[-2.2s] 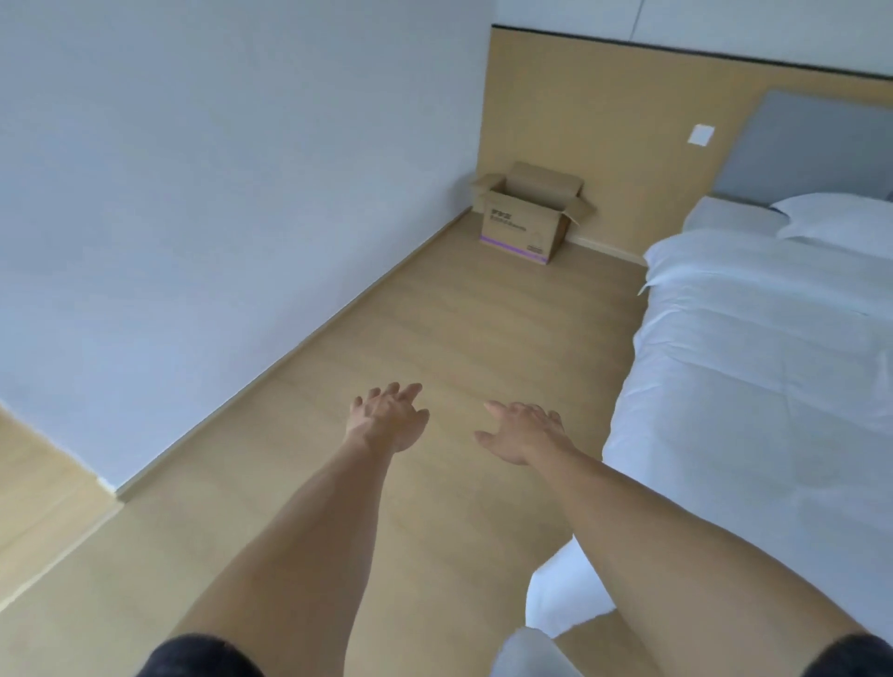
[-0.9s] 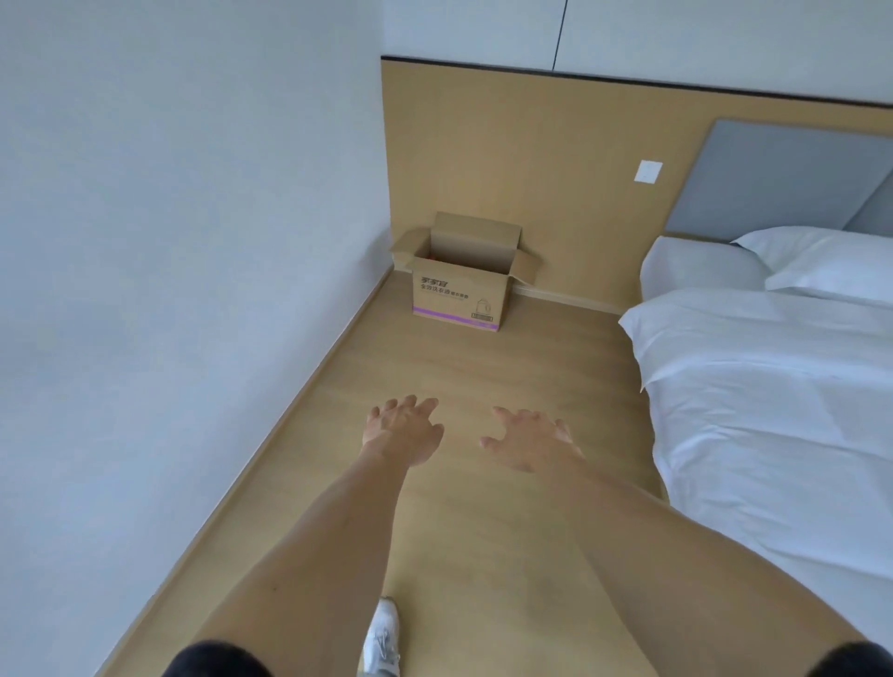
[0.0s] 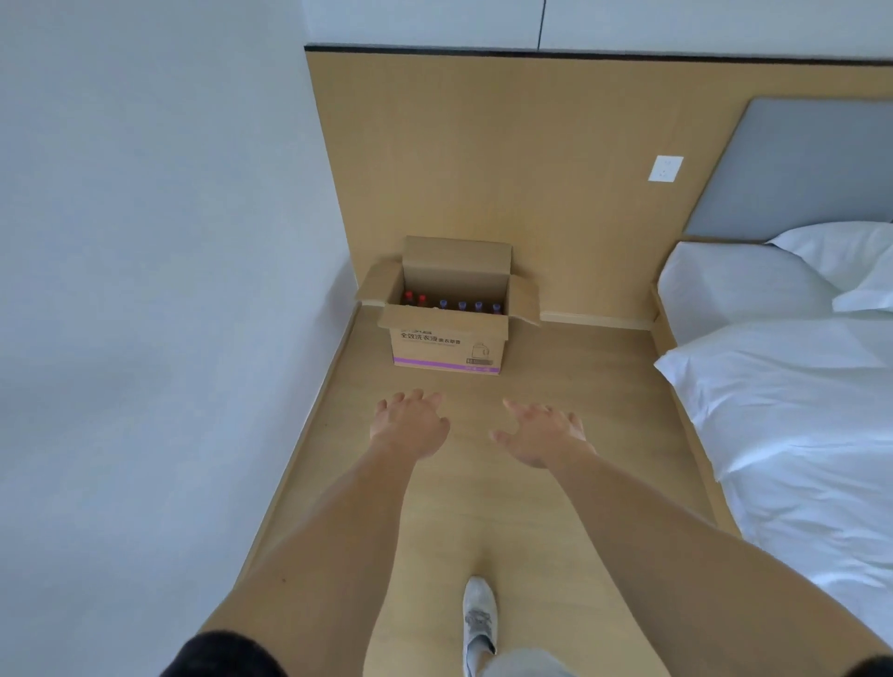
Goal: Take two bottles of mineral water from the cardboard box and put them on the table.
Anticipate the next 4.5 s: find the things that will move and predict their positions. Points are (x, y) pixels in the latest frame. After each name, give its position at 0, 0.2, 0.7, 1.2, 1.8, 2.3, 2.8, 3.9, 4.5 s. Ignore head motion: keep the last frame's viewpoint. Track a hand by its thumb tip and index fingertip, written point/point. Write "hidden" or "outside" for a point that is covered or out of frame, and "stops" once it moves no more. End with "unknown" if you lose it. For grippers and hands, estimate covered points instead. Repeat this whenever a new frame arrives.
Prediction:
left hand: (443, 417)/(438, 396) (443, 344)/(441, 329) (458, 276)/(458, 267) (453, 226)/(453, 224) (444, 217)/(442, 218) (439, 233)/(437, 236) (422, 276)/(420, 279) (436, 308)/(436, 306) (438, 322)/(438, 316)
right hand: (492, 430)/(508, 398) (488, 363)/(501, 341) (486, 285)/(497, 276) (474, 231)/(489, 228) (465, 219)/(475, 220) (462, 237)/(470, 240) (461, 281)/(470, 284) (468, 311)/(475, 311) (476, 321)/(482, 314)

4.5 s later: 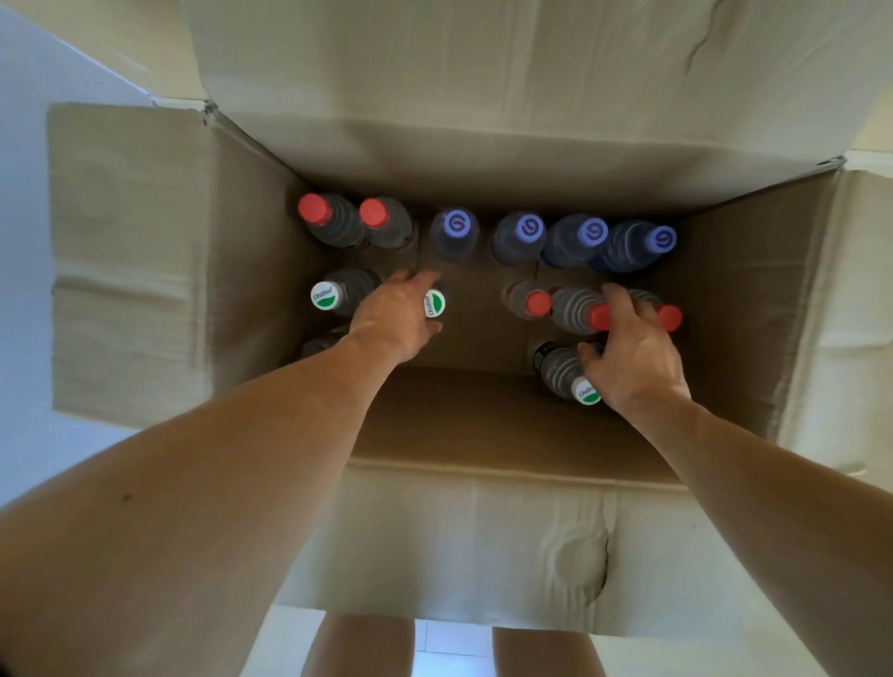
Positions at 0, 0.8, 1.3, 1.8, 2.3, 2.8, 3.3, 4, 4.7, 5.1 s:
green-label water bottle: (431, 302) (430, 311) (435, 308) (427, 327) hidden hidden hidden hidden hidden hidden
green-label water bottle: (564, 371) (509, 349) (490, 361) (520, 346) (723, 264) hidden hidden hidden hidden hidden
left hand: (438, 322)/(436, 269) (432, 332)/(435, 273) (428, 335)/(439, 273) (442, 353)/(438, 305) unknown
right hand: (582, 346)/(602, 292) (534, 359)/(532, 351) (487, 381)/(482, 330) (524, 356)/(538, 325) unknown

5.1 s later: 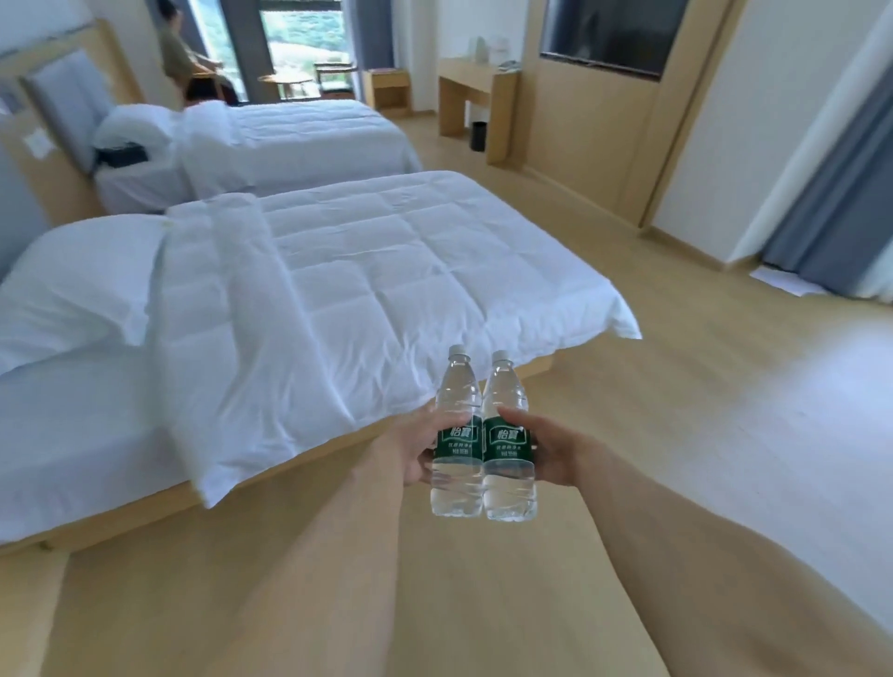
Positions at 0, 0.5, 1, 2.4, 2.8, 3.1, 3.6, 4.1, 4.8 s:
green-label water bottle: (458, 437) (587, 371) (637, 306) (748, 231) (735, 196) (715, 187) (692, 166) (658, 132) (594, 111)
green-label water bottle: (508, 441) (630, 387) (674, 320) (776, 239) (759, 200) (736, 192) (714, 161) (676, 130) (607, 113)
left hand: (472, 422)/(466, 425) (604, 362)/(599, 362) (655, 291)/(647, 305) (765, 221)/(753, 229) (747, 188)/(741, 191) (726, 178)/(719, 182) (703, 155)/(679, 160) (666, 125)/(654, 128) (599, 105)/(592, 107)
right hand: (488, 416)/(489, 434) (621, 363)/(616, 380) (671, 296)/(665, 315) (775, 224)/(775, 237) (759, 189)/(760, 196) (736, 181)/(736, 189) (713, 152)/(710, 158) (674, 121)/(670, 128) (605, 106)/(602, 110)

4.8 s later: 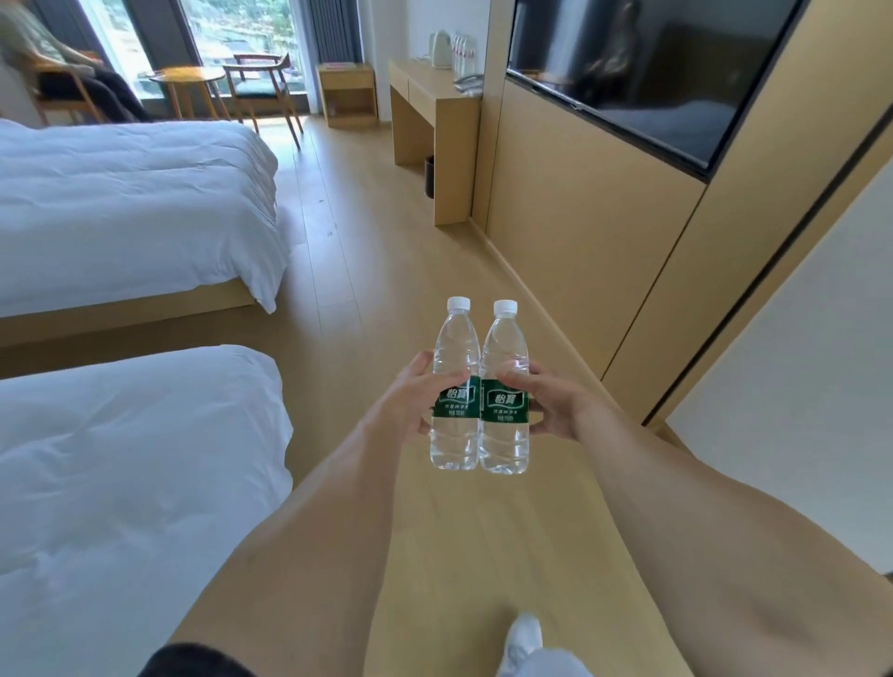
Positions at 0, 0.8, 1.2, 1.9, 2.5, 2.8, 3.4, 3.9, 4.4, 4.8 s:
green-label water bottle: (455, 389) (413, 232) (395, 198) (368, 147) (367, 118) (362, 108) (347, 87) (351, 73) (360, 62) (367, 53)
green-label water bottle: (504, 392) (444, 230) (422, 197) (390, 148) (385, 118) (379, 108) (362, 88) (364, 74) (372, 63) (379, 57)
left hand: (472, 376)/(458, 362) (421, 220)/(410, 214) (403, 189)/(394, 184) (374, 139)/(369, 137) (371, 110)/(365, 110) (366, 100)/(361, 101) (349, 78)/(347, 81) (353, 66)/(350, 68) (363, 55)/(359, 58) (370, 48)/(370, 50)
right hand: (494, 377)/(496, 370) (437, 218)/(437, 220) (414, 187)/(417, 190) (384, 138)/(388, 143) (380, 108)/(382, 115) (374, 99)/(377, 107) (358, 79)/(362, 86) (360, 67)/(362, 73) (368, 56)/(371, 61) (376, 51)/(379, 55)

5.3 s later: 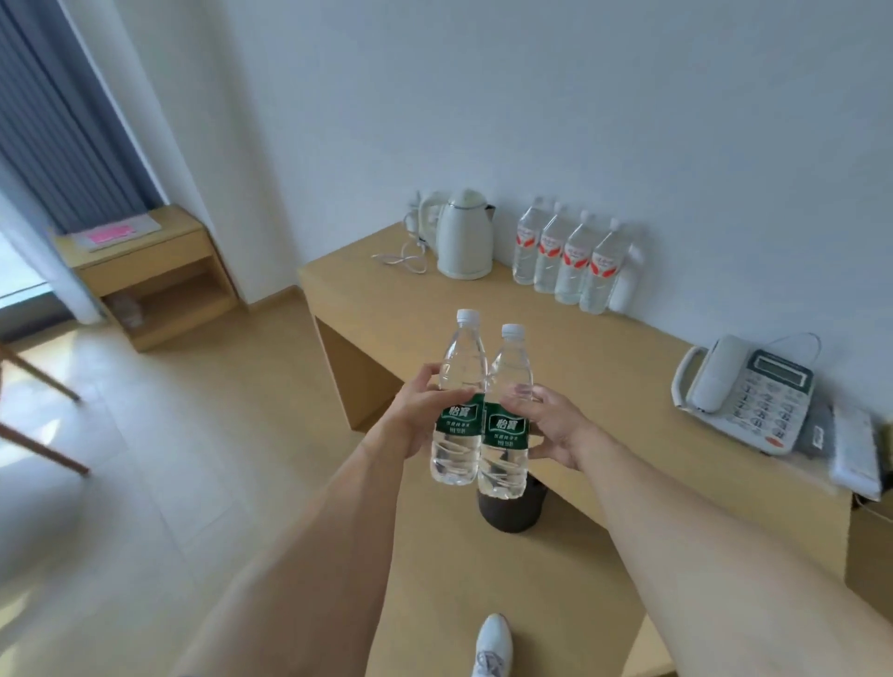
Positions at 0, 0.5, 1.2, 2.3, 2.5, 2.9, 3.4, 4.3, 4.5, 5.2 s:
green-label water bottle: (459, 405) (536, 340) (607, 319) (607, 307) (608, 309) (624, 298) (631, 291) stops
green-label water bottle: (507, 417) (575, 338) (633, 302) (640, 288) (641, 289) (641, 289) (641, 287) (661, 270) stops
left hand: (473, 397)/(458, 378) (550, 319)/(541, 306) (596, 309)/(609, 280) (608, 292)/(634, 241) (606, 288)/(627, 253) (627, 265)/(648, 238) (629, 255)/(655, 234) (622, 240)/(654, 230) (620, 240)/(650, 231) (639, 244)/(659, 224)
right hand: (497, 400)/(508, 393) (567, 328)/(578, 331) (623, 321)/(649, 300) (631, 301)/(656, 273) (634, 299)/(657, 277) (633, 298)/(657, 277) (634, 299)/(656, 275) (660, 282)/(685, 268) stops

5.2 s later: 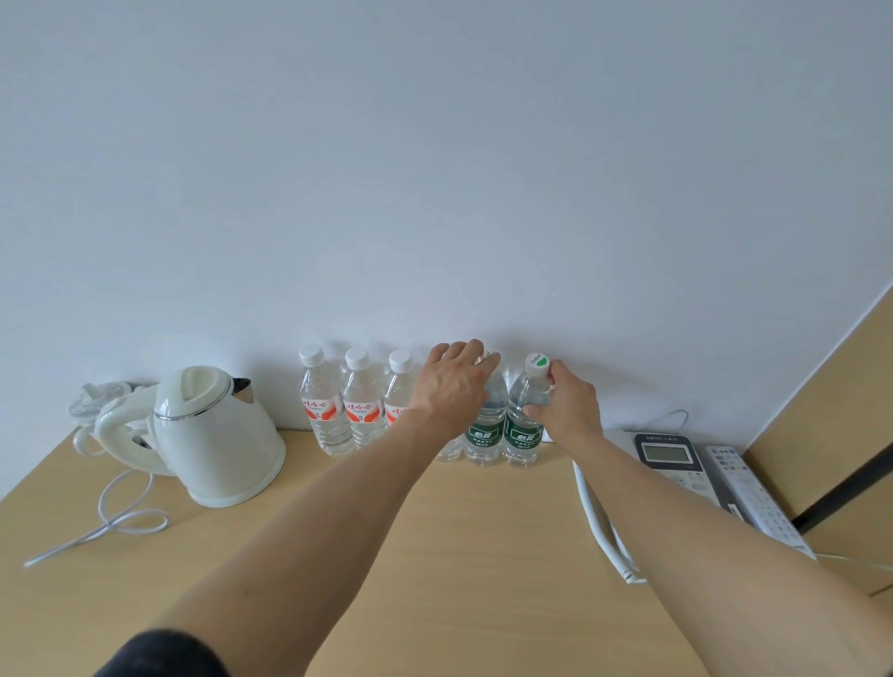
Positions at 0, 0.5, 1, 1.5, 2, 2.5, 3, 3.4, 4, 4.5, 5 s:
green-label water bottle: (487, 416) (487, 418) (487, 417) (488, 397) (488, 397) hidden hidden hidden hidden hidden hidden
green-label water bottle: (527, 413) (527, 412) (528, 413) (539, 436) (539, 436) hidden hidden hidden hidden hidden hidden
left hand: (487, 382)/(497, 348) (492, 366)/(491, 352) (498, 369)/(493, 349) (598, 363)/(585, 339) outside unknown
right hand: (524, 410)/(542, 381) (533, 403)/(541, 382) (536, 404)/(543, 378) (630, 411)/(652, 393) outside unknown

